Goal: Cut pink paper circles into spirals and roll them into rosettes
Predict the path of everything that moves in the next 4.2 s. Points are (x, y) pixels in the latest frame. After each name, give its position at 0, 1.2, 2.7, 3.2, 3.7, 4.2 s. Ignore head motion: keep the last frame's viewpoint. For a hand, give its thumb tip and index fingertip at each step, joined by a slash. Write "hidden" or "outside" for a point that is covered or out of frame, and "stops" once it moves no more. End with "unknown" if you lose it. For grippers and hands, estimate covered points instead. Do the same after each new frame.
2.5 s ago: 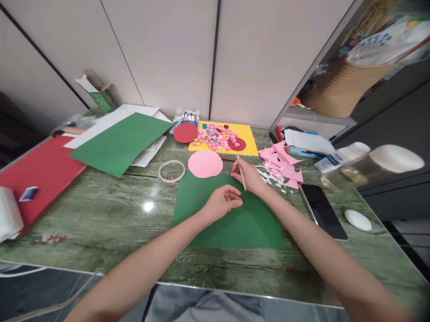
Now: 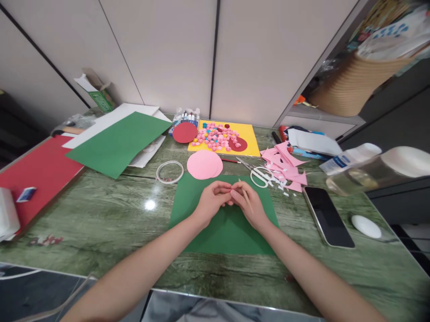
right hand: (233, 191)/(234, 191) (238, 188)/(237, 186) (241, 186)/(238, 185) stops

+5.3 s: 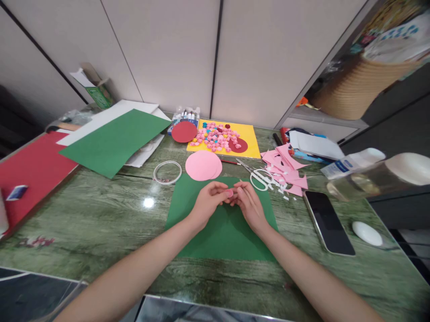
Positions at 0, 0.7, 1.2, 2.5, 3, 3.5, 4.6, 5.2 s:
small pink paper rosette: (230, 191) (229, 192) (221, 182) (196, 145) stops
left hand: (233, 193)/(228, 190) (232, 194)/(229, 188) (224, 187)/(223, 182) (199, 162)/(194, 154) (201, 161)/(195, 151) (200, 153)/(197, 148) (214, 172)/(212, 159) (209, 161)/(207, 165)

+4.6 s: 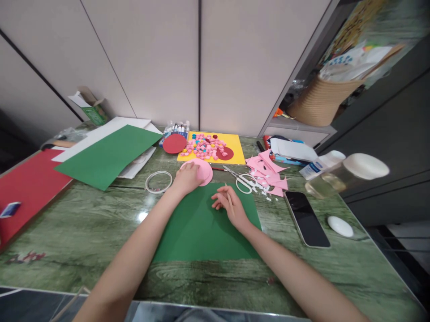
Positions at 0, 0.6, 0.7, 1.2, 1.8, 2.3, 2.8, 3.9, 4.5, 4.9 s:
thin wooden stick: (229, 199) (229, 199) (229, 199) (230, 199) (229, 199) (229, 199) (229, 199) hidden (238, 196) (245, 205)
stack of pink paper circles: (198, 172) (198, 172) (198, 172) (200, 171) (199, 172) (200, 174) (204, 177) (219, 187) (217, 192) (216, 194)
left hand: (203, 179)/(201, 167) (197, 169)/(196, 173) (195, 169)/(195, 171) (200, 175)/(202, 175) (198, 175)/(191, 160) (202, 178)/(196, 163) (202, 179)/(196, 162) (215, 175)/(215, 172) (211, 185)/(213, 177) (212, 186)/(211, 177)
right hand: (220, 194)/(220, 193) (219, 194)/(220, 193) (220, 194)/(220, 193) (219, 194)/(219, 193) (219, 195)/(219, 194) (218, 196)/(218, 194) (218, 196)/(218, 195) (230, 190)/(234, 178) (231, 192)/(232, 179) (233, 189)/(228, 180)

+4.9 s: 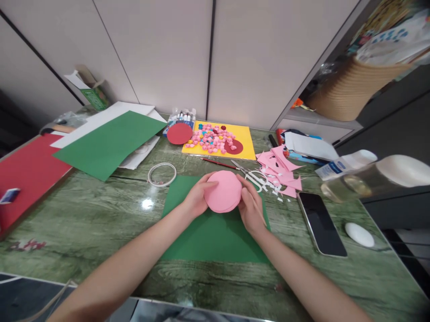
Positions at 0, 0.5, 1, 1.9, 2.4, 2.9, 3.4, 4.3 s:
thin wooden stick: (257, 207) (248, 193) (250, 204) (252, 206) (253, 206) (254, 207) (258, 209) (258, 211)
left hand: (219, 183)/(219, 173) (218, 182)/(214, 171) (219, 184)/(219, 175) (218, 182)/(214, 170) (225, 186)/(216, 166) (235, 198)/(232, 172) unknown
right hand: (243, 189)/(238, 177) (237, 192)/(237, 177) (236, 191)/(234, 190) (234, 193)/(233, 193) (239, 189)/(238, 194) (240, 190)/(238, 195) (240, 190)/(239, 198) (239, 192)/(237, 198)

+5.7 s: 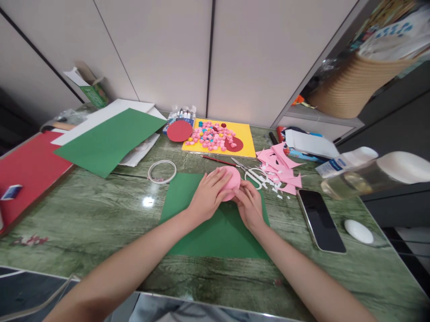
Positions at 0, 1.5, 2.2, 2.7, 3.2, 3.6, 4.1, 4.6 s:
thin wooden stick: (250, 198) (245, 199) (231, 191) (235, 192) (226, 166) (225, 168) (228, 180) (228, 180)
stack of pink paper circles: (227, 182) (215, 169) (204, 161) (198, 164) stops
pink paper circle: hidden (219, 185) (208, 169) (222, 213) (220, 193) (220, 198) (216, 194) (219, 204)
white-handled scissors: (249, 174) (249, 174) (249, 174) (249, 174) (249, 174) (249, 174) (245, 177) (239, 177)
left hand: (229, 191)/(232, 175) (211, 168)/(208, 176) (195, 154)/(202, 159) (227, 191)/(219, 196) (218, 175)/(213, 182) (220, 181)/(217, 187) (218, 175)/(215, 181) (225, 183)/(219, 190)
right hand: (235, 190)/(237, 186) (232, 188)/(232, 186) (234, 189)/(236, 176) (235, 188)/(234, 173) (236, 189)/(245, 169) (234, 195)/(236, 174) (235, 192)/(227, 178) (240, 191)/(236, 174)

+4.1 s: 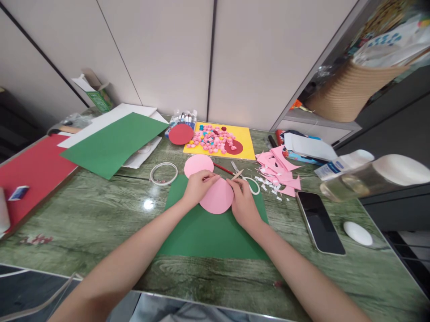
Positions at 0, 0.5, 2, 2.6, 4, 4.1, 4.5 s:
pink paper circle: (216, 196) (219, 206) (216, 187) (230, 174) (208, 166) stops
white-handled scissors: (245, 179) (238, 179) (240, 180) (254, 179) (235, 190) stops
left hand: (218, 177)/(216, 183) (225, 185)/(219, 192) (211, 169)/(208, 178) (222, 182)/(218, 173) (193, 163)/(195, 157) stops
right hand: (235, 194)/(227, 180) (240, 193)/(236, 176) (234, 190)/(241, 176) (242, 183)/(249, 174) (231, 192)/(229, 189) stops

